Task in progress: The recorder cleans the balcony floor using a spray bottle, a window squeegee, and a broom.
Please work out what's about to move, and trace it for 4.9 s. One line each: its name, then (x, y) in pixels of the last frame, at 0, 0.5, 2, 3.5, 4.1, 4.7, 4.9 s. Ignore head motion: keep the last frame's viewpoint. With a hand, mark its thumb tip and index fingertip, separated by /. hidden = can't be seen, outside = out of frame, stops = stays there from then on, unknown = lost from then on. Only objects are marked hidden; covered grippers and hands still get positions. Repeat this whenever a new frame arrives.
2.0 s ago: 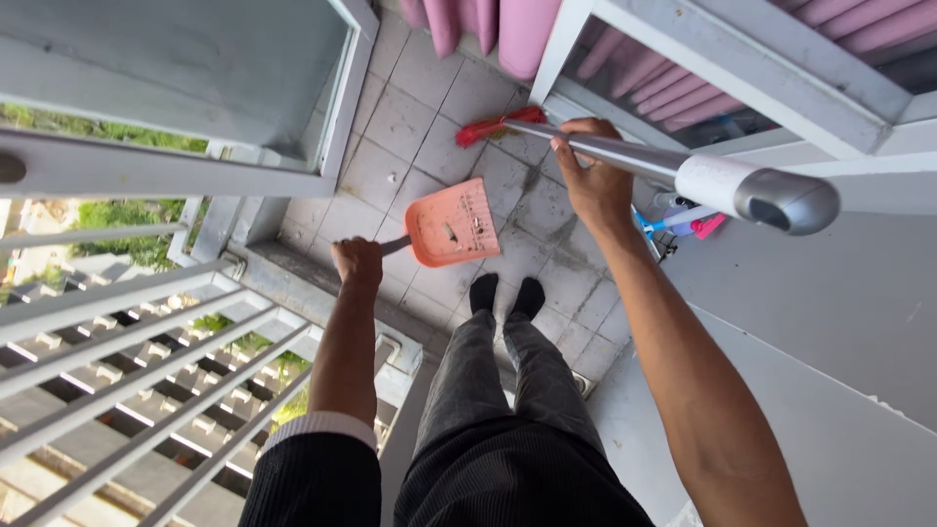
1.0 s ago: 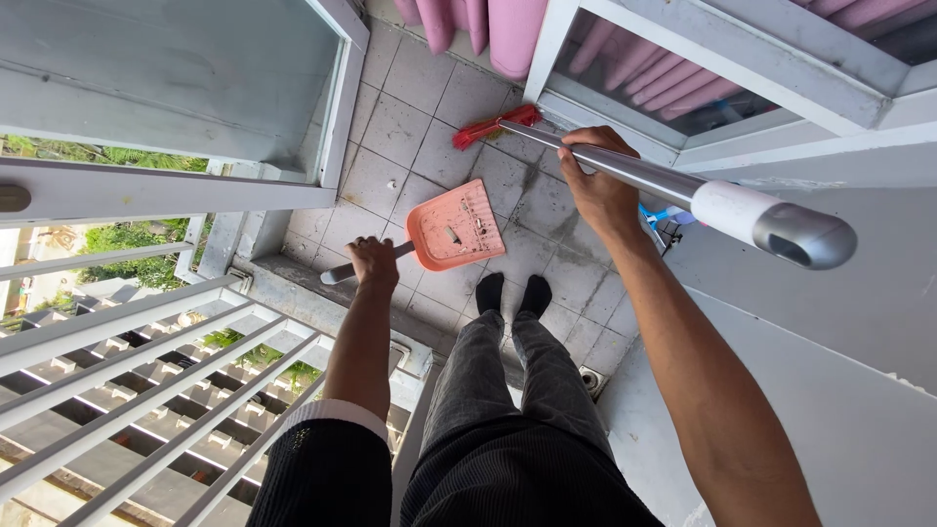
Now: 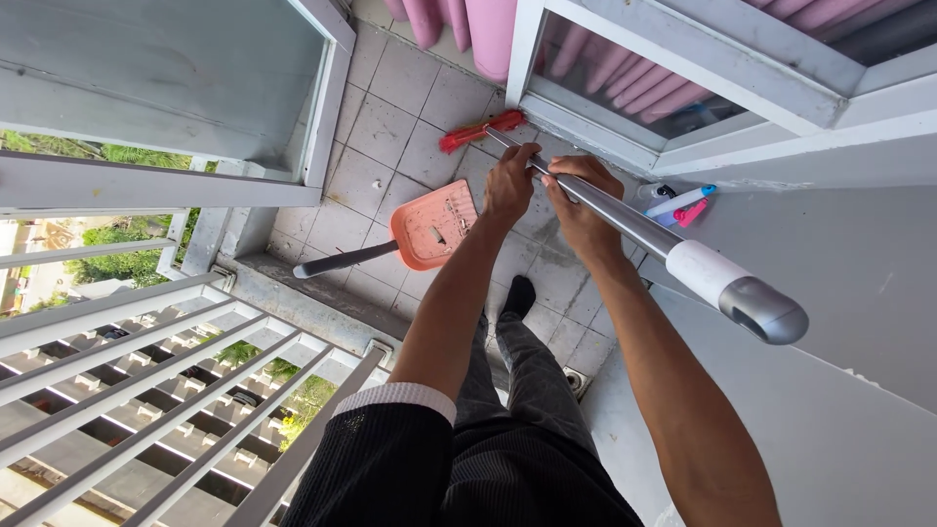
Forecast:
red broom with silver handle: (537, 164) (574, 195) (578, 217) (568, 208) (557, 185) (587, 229) (593, 243)
left hand: (532, 168)/(537, 148) (577, 195)/(574, 175) (588, 218)/(583, 197) (576, 192)/(565, 178) (567, 175)/(557, 163) (585, 220)/(582, 209) (595, 233)/(587, 220)
right hand: (542, 178)/(550, 168) (582, 208)/(584, 199) (590, 253)/(585, 231) (561, 221)/(570, 211) (548, 207)/(548, 192) (581, 253)/(584, 243) (587, 268)/(591, 259)

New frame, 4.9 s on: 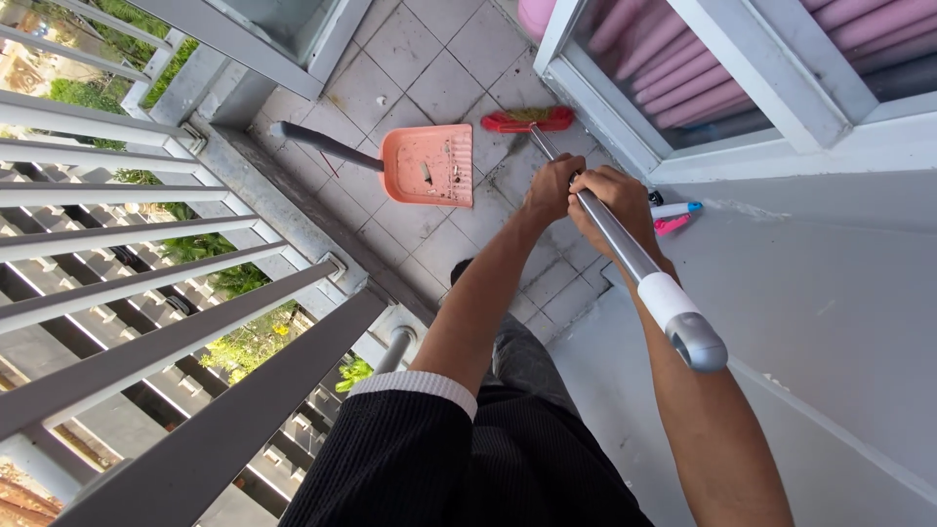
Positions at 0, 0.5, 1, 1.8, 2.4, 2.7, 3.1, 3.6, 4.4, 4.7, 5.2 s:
red broom with silver handle: (580, 187) (578, 194) (569, 206) (561, 151) (571, 166) (557, 166) (539, 160) (526, 163) (504, 178) (511, 177) (554, 171)
left hand: (583, 188)/(580, 173) (581, 194)/(581, 180) (580, 211)/(577, 196) (571, 154)/(574, 137) (575, 169)/(581, 157) (562, 172)/(563, 168) (541, 170)/(539, 172) (530, 173)/(523, 171) (522, 185)/(515, 168) (524, 186)/(518, 166) (565, 179)/(558, 165)
right hand: (569, 196)/(576, 188) (565, 204)/(575, 197) (556, 224)/(565, 216) (529, 163)/(543, 141) (542, 163)/(560, 163) (523, 166)/(541, 167) (503, 160)/(521, 165) (491, 163)/(507, 169) (483, 169)/(499, 175) (499, 166)/(513, 171) (539, 159)/(556, 170)

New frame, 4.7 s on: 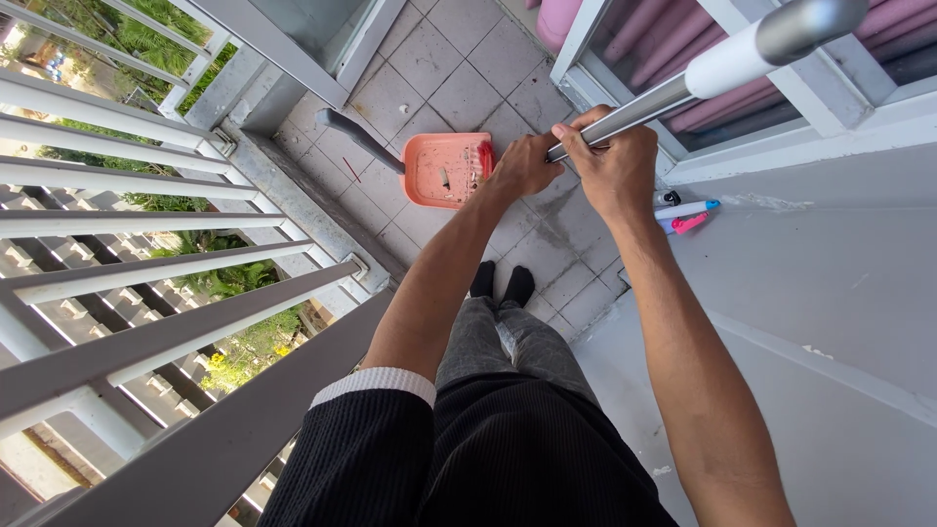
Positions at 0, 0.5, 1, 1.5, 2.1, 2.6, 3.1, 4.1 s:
red broom with silver handle: (555, 152) (597, 146) (582, 149) (546, 149) (555, 141) (578, 152) (565, 142) (553, 128)
left hand: (561, 169)/(554, 151) (600, 162)/(592, 151) (576, 169)/(573, 158) (553, 164)/(547, 153) (554, 151)/(550, 147) (570, 163)/(570, 158) (556, 154)/(556, 151) (554, 157)/(550, 142)
right hand: (556, 128)/(568, 135) (597, 118)/(612, 129) (559, 135)/(580, 142) (544, 132)/(562, 140) (558, 125)/(575, 133) (553, 139)/(576, 147) (539, 132)/(560, 138) (523, 120)/(540, 127)

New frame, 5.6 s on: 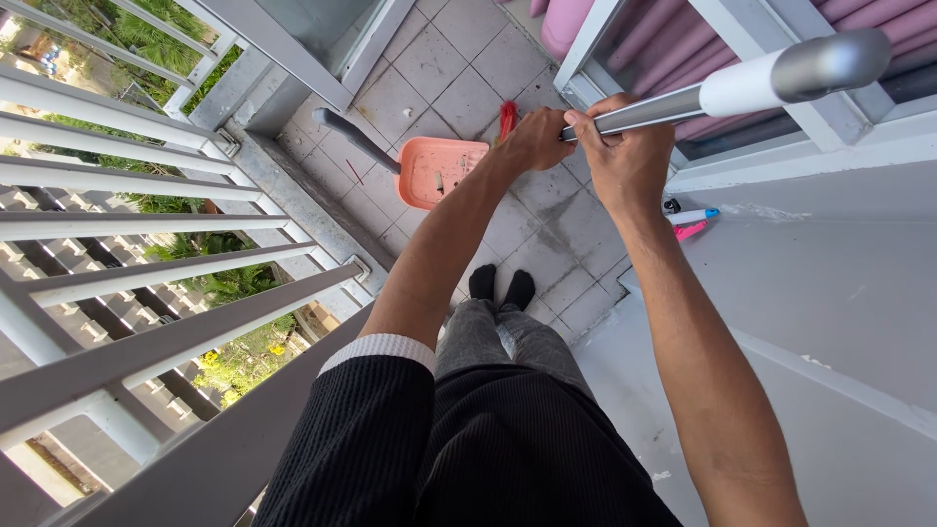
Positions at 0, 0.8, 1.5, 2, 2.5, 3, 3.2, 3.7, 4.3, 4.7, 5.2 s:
red broom with silver handle: (568, 133) (600, 154) (604, 150) (648, 142) (616, 131) (559, 131) (541, 142) (581, 133) (570, 144) (578, 136) (641, 96)
left hand: (573, 149)/(573, 136) (596, 162)/(591, 158) (595, 162)/(596, 154) (642, 161)/(640, 151) (610, 160)/(609, 145) (556, 157)/(548, 148) (546, 155)/(539, 145) (576, 147)/(572, 146) (559, 168)/(557, 158) (576, 155)/(572, 143) (622, 111)/(630, 112)
right hand: (568, 114)/(585, 125) (614, 130)/(626, 141) (626, 130)/(637, 139) (682, 117)/(693, 110) (602, 123)/(621, 122) (542, 122)/(557, 124) (540, 120)/(553, 125) (593, 102)/(605, 110) (558, 137)/(573, 145) (592, 110)/(606, 113) (719, 46)/(738, 27)

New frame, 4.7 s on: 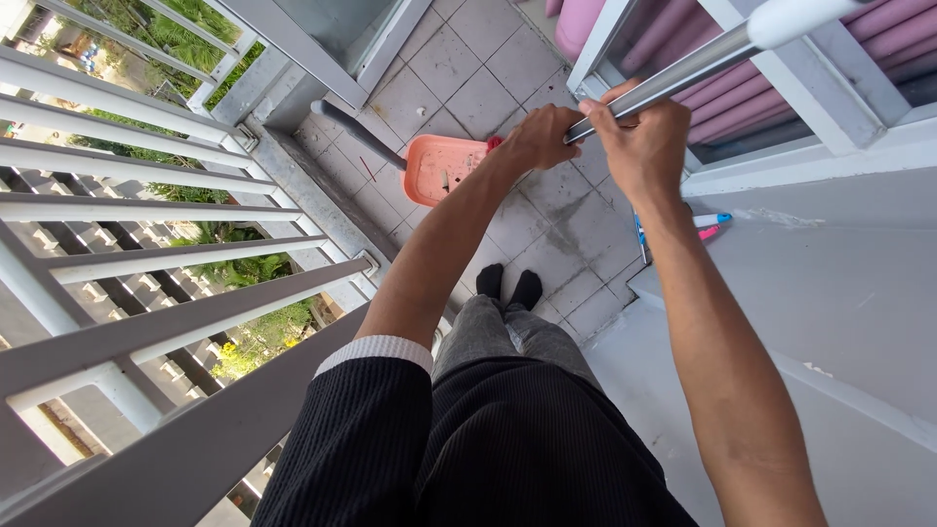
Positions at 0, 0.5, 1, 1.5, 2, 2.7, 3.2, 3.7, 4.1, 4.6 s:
red broom with silver handle: (575, 133) (636, 94) (638, 66) (633, 134) (679, 157) (668, 165) (702, 211) (719, 232) (706, 251) (711, 180)
left hand: (576, 154)/(573, 142) (623, 111)/(630, 112) (609, 90)/(620, 90) (615, 150)/(617, 148) (653, 172)/(663, 170) (646, 175)/(660, 170) (677, 223)/(687, 217) (687, 239)/(698, 234) (674, 252)/(689, 248) (699, 200)/(705, 187)
right hand: (584, 106)/(598, 110) (704, 42)/(724, 23) (690, 39)/(709, 45) (666, 121)/(689, 120) (734, 154)/(751, 154) (718, 169)/(734, 166) (761, 226)/(776, 226) (778, 254)/(797, 253) (759, 281)/(780, 274) (764, 196)/(791, 181)

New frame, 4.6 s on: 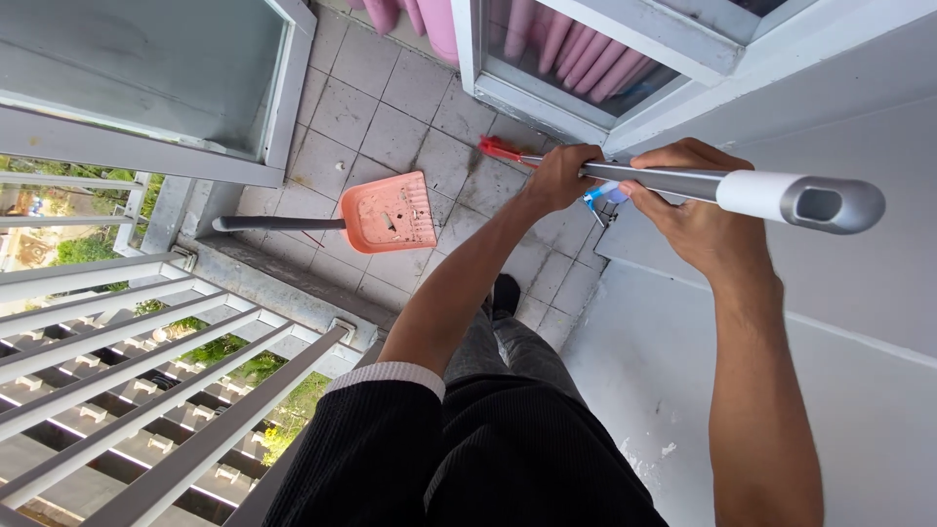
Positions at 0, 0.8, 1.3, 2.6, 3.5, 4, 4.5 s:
red broom with silver handle: (590, 170) (569, 154) (554, 142) (526, 169) (540, 181) (522, 189) (538, 181)
left hand: (600, 180)/(600, 166) (575, 163)/(578, 150) (563, 156)/(565, 142) (532, 178)/(537, 168) (550, 188)/(551, 186) (524, 195)/(534, 192) (534, 188)/(556, 170)
right hand: (622, 189)/(640, 169) (574, 167)/(592, 148) (559, 156)/(577, 133) (517, 183)/(534, 171) (535, 181)/(555, 176) (528, 185)/(547, 180) (541, 177)/(561, 170)

